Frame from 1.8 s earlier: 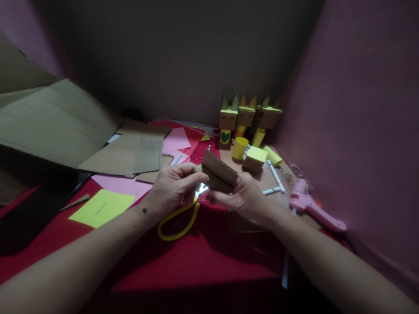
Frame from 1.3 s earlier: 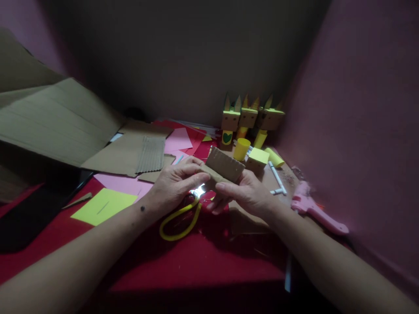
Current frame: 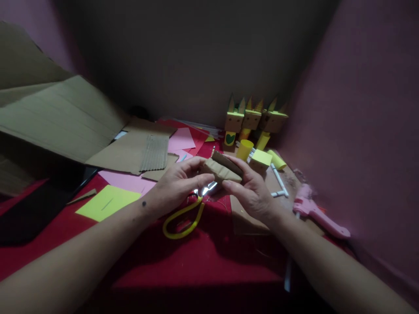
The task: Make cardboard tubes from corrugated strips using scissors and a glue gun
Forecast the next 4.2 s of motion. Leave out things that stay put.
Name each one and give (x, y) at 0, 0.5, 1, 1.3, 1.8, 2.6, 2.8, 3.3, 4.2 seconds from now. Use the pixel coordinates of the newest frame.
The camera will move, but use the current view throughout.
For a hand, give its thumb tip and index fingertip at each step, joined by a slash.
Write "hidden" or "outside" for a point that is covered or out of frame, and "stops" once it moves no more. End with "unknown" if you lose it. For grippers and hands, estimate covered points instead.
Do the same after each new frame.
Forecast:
small rolled brown cardboard piece: (222, 170) (220, 181) (217, 191) (213, 182) (216, 178) (221, 186) (222, 186) (218, 188) (219, 193)
left hand: (215, 175)/(218, 172) (208, 183)/(209, 178) (208, 186)/(209, 192) (208, 182)/(208, 183) (212, 177)/(214, 176) (209, 189)/(218, 183) (217, 192)/(221, 185) (219, 196)/(220, 188) (215, 191)/(218, 196)
right hand: (222, 184)/(218, 157) (226, 191)/(219, 176) (229, 211)/(211, 180) (235, 196)/(217, 179) (228, 185)/(215, 176) (222, 190)/(212, 184) (224, 194)/(211, 179) (219, 196)/(211, 191) (224, 202)/(217, 201)

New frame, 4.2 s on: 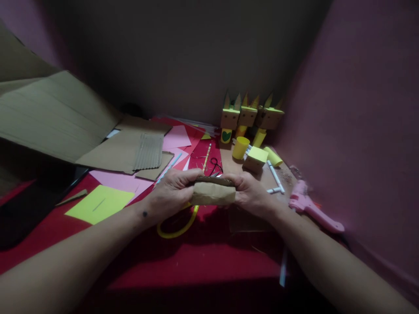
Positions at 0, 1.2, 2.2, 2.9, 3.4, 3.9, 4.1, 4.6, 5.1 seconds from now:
small rolled brown cardboard piece: (214, 191) (211, 187) (214, 191) (213, 190) (205, 183) (202, 174) (205, 178) (209, 184) (212, 187)
left hand: (210, 189)/(213, 194) (207, 189)/(208, 190) (205, 192)/(209, 192) (207, 189)/(209, 189) (207, 183)/(209, 184) (207, 174)/(209, 172) (211, 180)/(213, 173) (214, 186)/(216, 182) (215, 190)/(217, 174)
right hand: (219, 200)/(212, 200) (216, 193)/(209, 190) (217, 190)/(222, 187) (212, 200)/(221, 213) (213, 183)/(212, 198) (216, 177)/(220, 171) (211, 188)/(213, 177) (212, 187)/(215, 180) (209, 191)/(210, 171)

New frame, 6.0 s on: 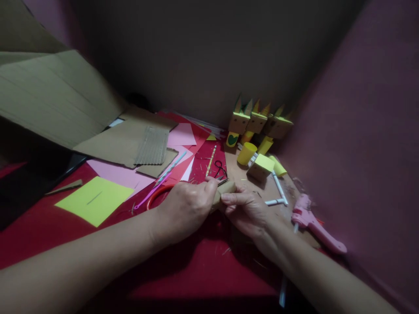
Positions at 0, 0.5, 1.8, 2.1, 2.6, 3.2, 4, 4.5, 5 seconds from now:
small rolled brown cardboard piece: (223, 193) (213, 181) (214, 189) (219, 189) (226, 171) (222, 172) (225, 172) (222, 172) (227, 171)
left hand: (217, 196)/(219, 187) (213, 183)/(215, 184) (215, 189)/(216, 186) (213, 193)/(214, 188) (207, 171)/(209, 164) (215, 176)/(215, 183) (223, 178)/(226, 176) (216, 177)/(219, 179) (223, 176)/(224, 185)
right hand: (221, 201)/(220, 185) (229, 186)/(232, 176) (228, 176)/(211, 186) (231, 170)/(218, 187) (236, 172)/(232, 172) (229, 177)/(224, 172) (224, 179)/(217, 169) (231, 173)/(222, 174) (228, 174)/(221, 177)

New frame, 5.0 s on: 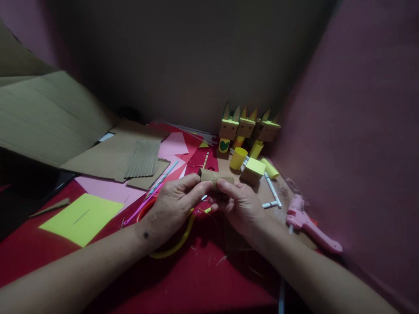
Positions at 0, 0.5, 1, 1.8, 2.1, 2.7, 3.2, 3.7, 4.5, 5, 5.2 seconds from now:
small rolled brown cardboard piece: (216, 180) (213, 176) (211, 179) (214, 183) (213, 180) (205, 175) (204, 183) (213, 188) (213, 203) (207, 200) (207, 197)
left hand: (212, 185)/(214, 194) (207, 182)/(209, 191) (205, 184)/(212, 182) (212, 194)/(218, 190) (206, 188)/(212, 186) (199, 177)/(196, 178) (198, 181)/(196, 191) (197, 179)/(193, 186) (197, 194)/(212, 192) (190, 193)/(197, 201) (192, 193)/(201, 198)
right hand: (216, 182)/(211, 185) (215, 182)/(208, 178) (212, 184)/(208, 185) (218, 184)/(214, 187) (216, 183)/(211, 183) (224, 179)/(225, 176) (221, 187)/(222, 186) (220, 191)/(208, 175) (218, 210)/(204, 195) (212, 208)/(203, 198) (212, 203)/(210, 190)

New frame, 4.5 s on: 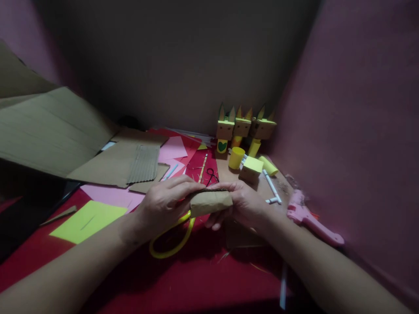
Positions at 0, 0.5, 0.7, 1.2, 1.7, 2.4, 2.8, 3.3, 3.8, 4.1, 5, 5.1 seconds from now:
small rolled brown cardboard piece: (211, 202) (205, 199) (205, 197) (205, 197) (204, 199) (203, 193) (207, 198) (208, 203) (210, 219) (210, 217) (206, 215) (206, 213)
left hand: (195, 194)/(209, 192) (189, 194)/(195, 202) (190, 194)/(199, 198) (192, 194)/(204, 190) (197, 195)/(205, 192) (199, 193)/(200, 185) (195, 197)/(201, 192) (195, 200)/(203, 191) (207, 216)/(213, 207) (205, 215)/(213, 206) (192, 209)/(209, 195) (195, 208)/(209, 195)
right hand: (216, 209)/(202, 195) (210, 207)/(201, 198) (210, 202)/(208, 190) (211, 200)/(205, 194) (209, 212)/(196, 209) (206, 201)/(207, 191) (199, 215)/(205, 186) (200, 215)/(204, 199) (188, 255)/(203, 222) (191, 243)/(203, 219) (205, 217)/(204, 213) (204, 215)/(204, 211)

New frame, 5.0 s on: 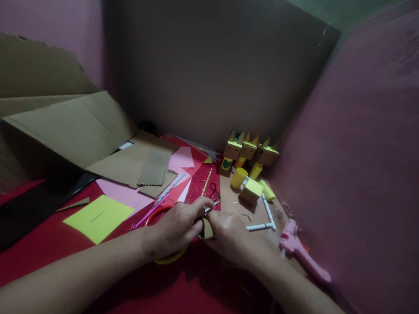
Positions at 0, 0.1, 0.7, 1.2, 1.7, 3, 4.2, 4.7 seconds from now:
small rolled brown cardboard piece: (207, 229) (207, 227) (207, 217) (207, 215) (207, 215) (205, 198) (209, 206) (210, 207)
left hand: (196, 220)/(213, 210) (199, 220)/(213, 210) (206, 214)/(206, 218) (204, 210)/(206, 215) (207, 212)/(208, 216) (202, 200)/(201, 201) (195, 202)/(202, 204) (195, 206)/(202, 207)
right hand: (205, 231)/(204, 226) (204, 228)/(204, 224) (207, 221)/(208, 217) (207, 221)/(209, 214) (208, 219)/(210, 215) (223, 198)/(225, 189) (217, 204)/(213, 210) (207, 221)/(207, 205)

